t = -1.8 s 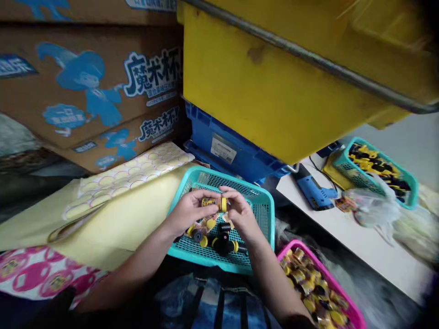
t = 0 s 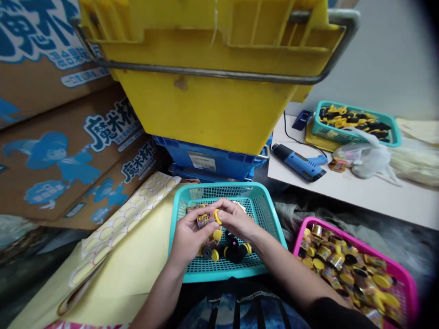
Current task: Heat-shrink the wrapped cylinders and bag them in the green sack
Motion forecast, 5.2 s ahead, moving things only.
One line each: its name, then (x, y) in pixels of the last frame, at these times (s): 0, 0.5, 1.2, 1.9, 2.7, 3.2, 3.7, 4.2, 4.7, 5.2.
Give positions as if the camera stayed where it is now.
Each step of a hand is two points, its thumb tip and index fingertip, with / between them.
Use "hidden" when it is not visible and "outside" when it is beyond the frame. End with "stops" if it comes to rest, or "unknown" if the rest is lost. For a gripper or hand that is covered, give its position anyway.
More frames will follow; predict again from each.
black cylinder with yellow cap and printed sleeve: (209, 218) (204, 211) hidden hidden hidden hidden hidden hidden hidden hidden
black cylinder with yellow cap: (231, 234) (231, 234) (231, 234) (226, 220) (221, 202) (221, 201) (222, 202) (219, 212) (208, 219) (210, 220)
printed yellow shrink sleeve: hidden hidden (211, 210) (200, 205) (201, 211) (203, 207) (205, 206) (206, 213) (200, 220) (202, 221)
left hand: (220, 223)/(213, 211) (205, 208)/(203, 201) (211, 210)/(211, 205) (203, 203)/(198, 201) (198, 206)/(197, 204) (204, 207)/(199, 197) (202, 207)/(202, 203) (201, 209)/(201, 204) (209, 225)/(206, 214) (216, 226)/(212, 214)
right hand: (217, 212)/(208, 209) (220, 245)/(220, 236) (242, 201)/(249, 203) (210, 243)/(216, 238) (220, 205)/(221, 199) (222, 206)/(220, 196) (224, 205)/(222, 198) (220, 216)/(219, 208) (212, 226)/(212, 213) (215, 215)/(204, 211)

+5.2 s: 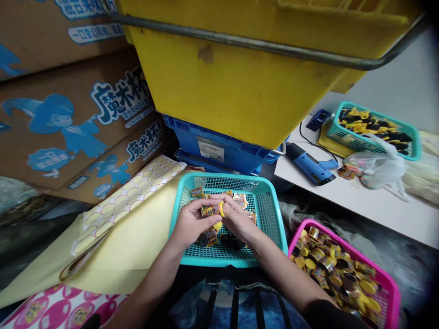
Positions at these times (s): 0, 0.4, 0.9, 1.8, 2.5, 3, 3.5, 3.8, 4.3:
black cylinder with yellow cap: (214, 210) (202, 200) (200, 202) hidden hidden hidden hidden hidden hidden
printed yellow shrink sleeve: (209, 210) (200, 200) (199, 202) hidden hidden hidden hidden hidden hidden
printed yellow shrink sleeve: hidden hidden hidden (213, 199) (209, 199) (207, 200) (200, 196) (202, 195) (205, 198)
left hand: (223, 217)/(219, 204) (212, 204)/(210, 195) (202, 198)/(203, 193) (214, 205)/(209, 192) (214, 206)/(212, 193) (207, 199)/(203, 193) (199, 195)/(198, 192) (199, 194)/(200, 195) (201, 197)/(203, 197)
right hand: (223, 206)/(209, 200) (218, 203)/(209, 205) (208, 230)/(210, 225) (217, 199)/(217, 206) (210, 199)/(214, 206) (227, 185)/(218, 195) (218, 205)/(221, 197) (229, 227)/(231, 219) (226, 244)/(225, 234)

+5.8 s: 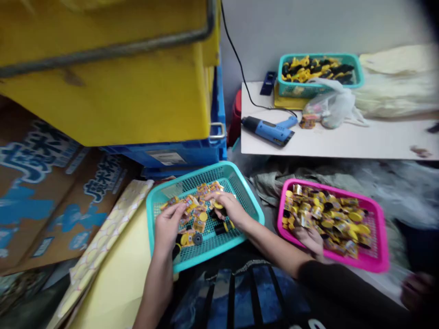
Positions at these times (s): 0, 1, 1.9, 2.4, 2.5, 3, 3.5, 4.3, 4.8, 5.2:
black cylinder with yellow cap: (219, 207) (213, 195) (211, 206) (205, 210) (206, 210) (208, 215) (221, 218) (228, 219) (184, 206) hidden
printed yellow shrink sleeve: (190, 203) (198, 207) (201, 210) (201, 214) (202, 214) (203, 219) (213, 225) (217, 225) (178, 209) hidden
left hand: (185, 205)/(185, 204) (195, 208)/(196, 207) (197, 208)/(199, 203) (212, 215)/(210, 206) (214, 217)/(211, 207) (218, 222)/(210, 212) (227, 233)/(222, 219) (232, 232)/(227, 219) (187, 209)/(178, 197) (203, 205)/(206, 203)
right hand: (211, 197)/(204, 200) (220, 194)/(217, 186) (215, 207)/(212, 203) (213, 202)/(201, 203) (214, 205)/(200, 207) (216, 210)/(204, 207) (227, 223)/(215, 216) (229, 227)/(218, 218) (221, 221)/(225, 217) (220, 233)/(219, 226)

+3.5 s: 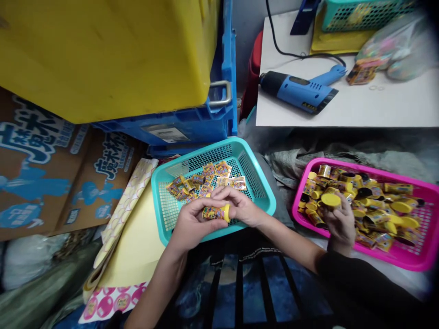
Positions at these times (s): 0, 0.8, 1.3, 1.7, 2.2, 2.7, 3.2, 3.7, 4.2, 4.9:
black cylinder with yellow cap: (217, 213) (222, 212) (183, 189) hidden hidden hidden hidden hidden hidden hidden
printed yellow shrink sleeve: (213, 213) (218, 212) (180, 191) hidden hidden hidden hidden hidden hidden hidden
black cylinder with yellow cap: hidden hidden hidden hidden (226, 199) (240, 184) (234, 181) (236, 169) (232, 177) (226, 183)
left hand: (228, 223)/(223, 208) (235, 222)/(230, 207) (189, 190)/(180, 178) (208, 186)/(212, 184) (219, 179)/(215, 176) (218, 177)/(214, 176) (219, 182)/(211, 170) (214, 184)/(212, 180) (211, 183)/(213, 175) (223, 192)/(220, 178)
right hand: (228, 214)/(217, 202) (231, 217)/(221, 203) (227, 204)/(232, 199) (226, 215)/(226, 207) (225, 204)/(227, 197) (241, 181)/(234, 181) (219, 183)/(225, 189) (241, 174)/(235, 162) (239, 180)/(233, 169) (231, 184)/(226, 176)

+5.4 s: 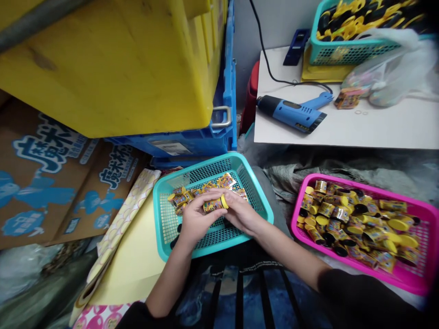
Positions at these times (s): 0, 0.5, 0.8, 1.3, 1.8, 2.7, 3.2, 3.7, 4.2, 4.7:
black cylinder with yellow cap: (216, 205) (214, 211) (209, 213) (169, 197) hidden hidden hidden hidden hidden hidden
printed yellow shrink sleeve: (212, 206) (209, 212) (205, 213) (167, 199) hidden hidden hidden hidden hidden hidden
black cylinder with yellow cap: (201, 231) (201, 231) (201, 231) (201, 231) (209, 228) (244, 207) (229, 196) (230, 189) (235, 196) (238, 188)
printed yellow shrink sleeve: hidden hidden hidden hidden hidden (203, 192) (213, 199) (213, 201) (218, 200) (213, 196)
left hand: (226, 210)/(220, 198) (223, 217)/(218, 204) (218, 218)/(214, 204) (180, 195)/(175, 187) (196, 192)/(199, 189) (207, 191)/(207, 190) (216, 196)/(205, 180) (214, 201)/(209, 195) (216, 199)/(211, 188) (209, 194)/(209, 192)
right hand: (225, 194)/(209, 192) (221, 202)/(210, 198) (215, 208)/(209, 203) (199, 205)/(203, 204) (208, 238)/(201, 228) (235, 196)/(235, 202) (212, 192)/(220, 200) (234, 191)/(230, 180) (224, 191)/(224, 194) (243, 186)/(237, 184)

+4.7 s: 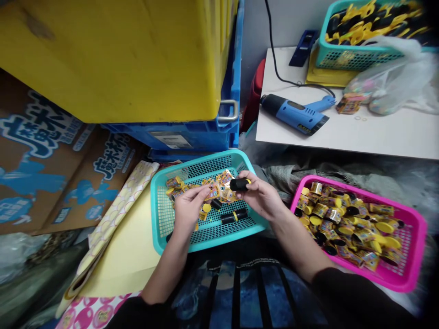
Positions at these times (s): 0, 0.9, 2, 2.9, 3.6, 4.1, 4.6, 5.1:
black cylinder with yellow cap: (239, 185) (222, 195) (218, 203) (214, 204) (163, 192) hidden hidden hidden
printed yellow shrink sleeve: (213, 191) (215, 196) (215, 205) (211, 204) (165, 192) hidden hidden hidden
black cylinder with yellow cap: hidden hidden hidden hidden (178, 224) (206, 221) (233, 212) (233, 196)
left hand: (209, 189)/(209, 187) (228, 203)/(221, 190) (211, 204)/(215, 197) (223, 207)/(221, 197) (165, 190)/(165, 181) (217, 182)/(214, 181) (215, 180)/(212, 179) (207, 186)/(203, 175)
right hand: (245, 183)/(237, 180) (230, 189)/(220, 187) (227, 204)/(217, 191) (224, 195)/(209, 190) (175, 227)/(178, 215) (204, 226)/(202, 218) (228, 200)/(223, 203) (230, 203)/(230, 185)

